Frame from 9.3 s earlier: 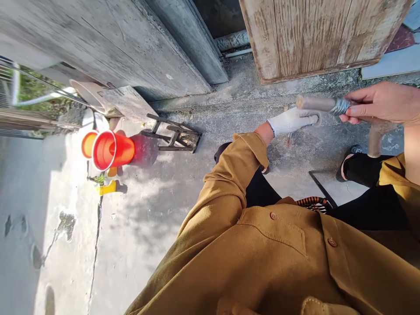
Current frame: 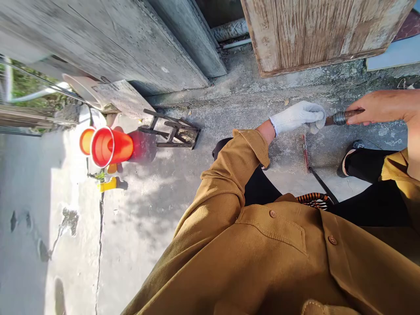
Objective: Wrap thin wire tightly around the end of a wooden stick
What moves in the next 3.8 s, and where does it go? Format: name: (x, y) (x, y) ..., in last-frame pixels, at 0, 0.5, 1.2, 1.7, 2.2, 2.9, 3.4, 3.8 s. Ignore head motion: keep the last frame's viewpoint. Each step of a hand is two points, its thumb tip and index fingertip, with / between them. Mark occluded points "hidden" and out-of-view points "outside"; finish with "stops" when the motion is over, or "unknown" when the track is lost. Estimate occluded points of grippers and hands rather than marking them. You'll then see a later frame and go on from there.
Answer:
wooden stick with wire-wrapped end: (346, 116) (352, 107) (367, 85) (361, 84) (360, 81) (337, 115) (347, 128) (350, 125)
small coil of thin wire: (317, 123) (315, 104) (319, 112) (315, 112) (311, 109) hidden hidden hidden
left hand: (336, 118)/(323, 126) (321, 100)/(329, 102) (329, 105)/(327, 109) (321, 105)/(325, 100) (317, 103)/(317, 104) (313, 123)/(314, 125) (325, 131)/(327, 129) (322, 125)/(338, 117)

